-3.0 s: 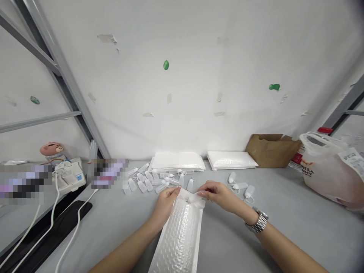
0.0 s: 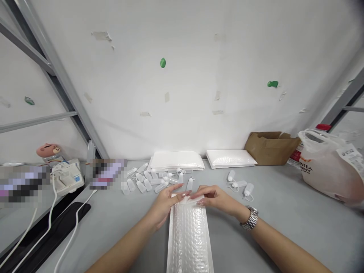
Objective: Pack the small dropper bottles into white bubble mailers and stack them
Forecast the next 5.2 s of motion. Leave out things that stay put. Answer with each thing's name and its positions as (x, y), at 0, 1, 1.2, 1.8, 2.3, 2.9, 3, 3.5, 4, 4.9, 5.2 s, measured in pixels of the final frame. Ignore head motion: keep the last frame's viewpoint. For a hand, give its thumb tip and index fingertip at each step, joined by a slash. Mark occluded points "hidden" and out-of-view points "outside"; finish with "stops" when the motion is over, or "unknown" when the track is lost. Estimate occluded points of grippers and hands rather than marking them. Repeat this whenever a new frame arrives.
white bubble mailer: (189, 237) (204, 224) (229, 156) (237, 153) (235, 151) stops
left hand: (185, 192)/(184, 182) (176, 182)/(181, 177) (173, 180)/(179, 177) (172, 180)/(176, 178) (172, 181)/(177, 178) stops
right hand: (197, 199)/(191, 197) (206, 178)/(206, 183) (254, 133)/(251, 134) (225, 159)/(216, 155) (216, 159)/(212, 153) (213, 159)/(210, 153) (212, 160)/(210, 152) (218, 157)/(214, 151) (217, 156)/(216, 150) (239, 155)/(236, 146) (253, 165)/(252, 152)

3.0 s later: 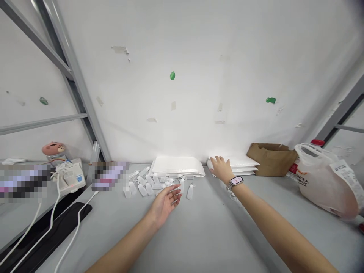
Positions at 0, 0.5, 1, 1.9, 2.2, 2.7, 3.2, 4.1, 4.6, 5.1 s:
white bubble mailer: (236, 161) (236, 161) (237, 161) (232, 162) (234, 162) (232, 160) (232, 161) (232, 162) (231, 161) (225, 161)
stack of white bubble mailers: (236, 169) (236, 169) (237, 169) (231, 171) (233, 170) (231, 169) (231, 169) (231, 170) (230, 169) (223, 169)
right hand: (213, 168)/(211, 160) (219, 165)/(215, 159) (218, 164)/(217, 158) (239, 164)/(237, 155) (253, 175)/(251, 162) (244, 170)/(240, 158) (239, 171)/(237, 160) (241, 176)/(236, 176) (238, 175)/(235, 177) (235, 173)/(232, 177)

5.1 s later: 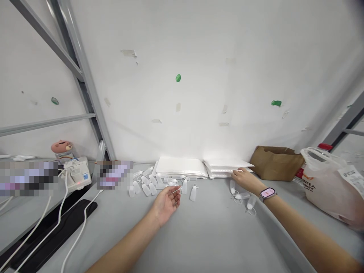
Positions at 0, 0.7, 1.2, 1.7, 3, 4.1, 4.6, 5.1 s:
white bubble mailer: (181, 165) (181, 165) (179, 165) (182, 232) (187, 233) (192, 241) (189, 240) (188, 240)
small clear dropper bottle: (251, 202) hidden hidden hidden hidden (199, 203) (196, 207) hidden
small clear dropper bottle: (244, 196) hidden hidden hidden (214, 190) stops
left hand: (176, 187)/(179, 186) (175, 187)/(179, 185) (175, 186)/(178, 184) (174, 176)/(185, 188) (185, 190)/(182, 192) (191, 194)/(190, 209) (190, 195)/(186, 209) (187, 193)/(184, 207)
right hand: (239, 176)/(236, 180) (196, 175)/(193, 167) (197, 162)/(194, 163) (200, 185)/(198, 191) (220, 194)/(218, 188) (202, 193)/(203, 197) (196, 201)/(198, 204) (191, 213)/(192, 221)

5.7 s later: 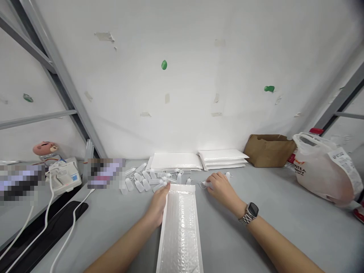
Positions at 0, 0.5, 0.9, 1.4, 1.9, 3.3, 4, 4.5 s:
white bubble mailer: (180, 231) (187, 232) (184, 238) (182, 236) (183, 234) (184, 235) (181, 233) (180, 232)
small clear dropper bottle: (206, 183) (190, 192) (188, 200) hidden hidden hidden hidden hidden
small clear dropper bottle: (227, 176) (227, 176) (227, 176) (227, 176) (227, 176) (190, 195) hidden hidden
left hand: (174, 181)/(177, 186) (182, 186)/(189, 191) (185, 189)/(189, 201) (181, 187)/(187, 192) (177, 185)/(184, 188) (180, 186)/(185, 194) (178, 185)/(182, 193) (180, 185)/(182, 190)
right hand: (211, 185)/(206, 185) (193, 189)/(193, 177) (189, 196)/(186, 207) (185, 199)/(186, 209) (208, 174)/(205, 178) (190, 194)/(187, 186) (188, 198)/(186, 203) (187, 200)/(188, 208)

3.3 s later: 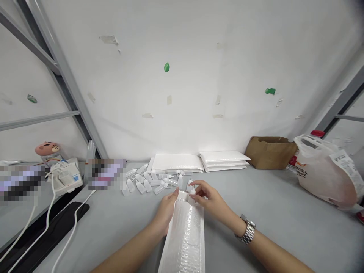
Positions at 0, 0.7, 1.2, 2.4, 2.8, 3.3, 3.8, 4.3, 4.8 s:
white bubble mailer: (185, 237) (185, 235) (185, 233) (195, 233) (193, 233) (215, 225) (230, 150) (226, 153) (225, 154)
left hand: (181, 187)/(187, 196) (180, 186)/(183, 194) (181, 187)/(184, 192) (184, 189)/(186, 185) (184, 191)/(184, 190) (183, 188)/(183, 185) (179, 186)/(180, 186) stops
right hand: (192, 196)/(188, 188) (189, 199)/(188, 205) (189, 201)/(190, 210) (196, 193)/(194, 188) (199, 194)/(193, 189) (209, 173)/(217, 182) (221, 152)/(213, 151) (211, 161)/(206, 152) (221, 165)/(211, 154)

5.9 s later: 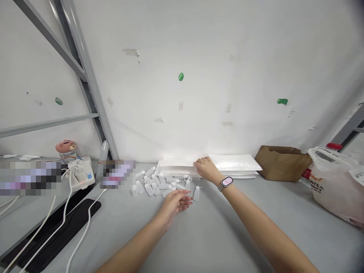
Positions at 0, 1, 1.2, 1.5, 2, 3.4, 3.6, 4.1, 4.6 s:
white bubble mailer: (182, 164) (181, 136) (176, 228) (200, 226) (200, 226) (203, 240) (205, 240) (208, 241) (196, 243)
small clear dropper bottle: (197, 193) (197, 193) hidden hidden hidden (206, 186) (201, 197) (201, 199) (203, 204)
left hand: (188, 191)/(189, 192) (180, 181)/(192, 191) (185, 182)/(194, 189) (194, 195)/(198, 198) unknown
right hand: (199, 167)/(195, 166) (204, 154)/(196, 152) (213, 191)/(200, 190) (212, 186)/(215, 166) (215, 192)/(216, 193) (215, 183)/(210, 184) (208, 194)/(204, 192) (204, 195)/(199, 192) (204, 194)/(203, 199)

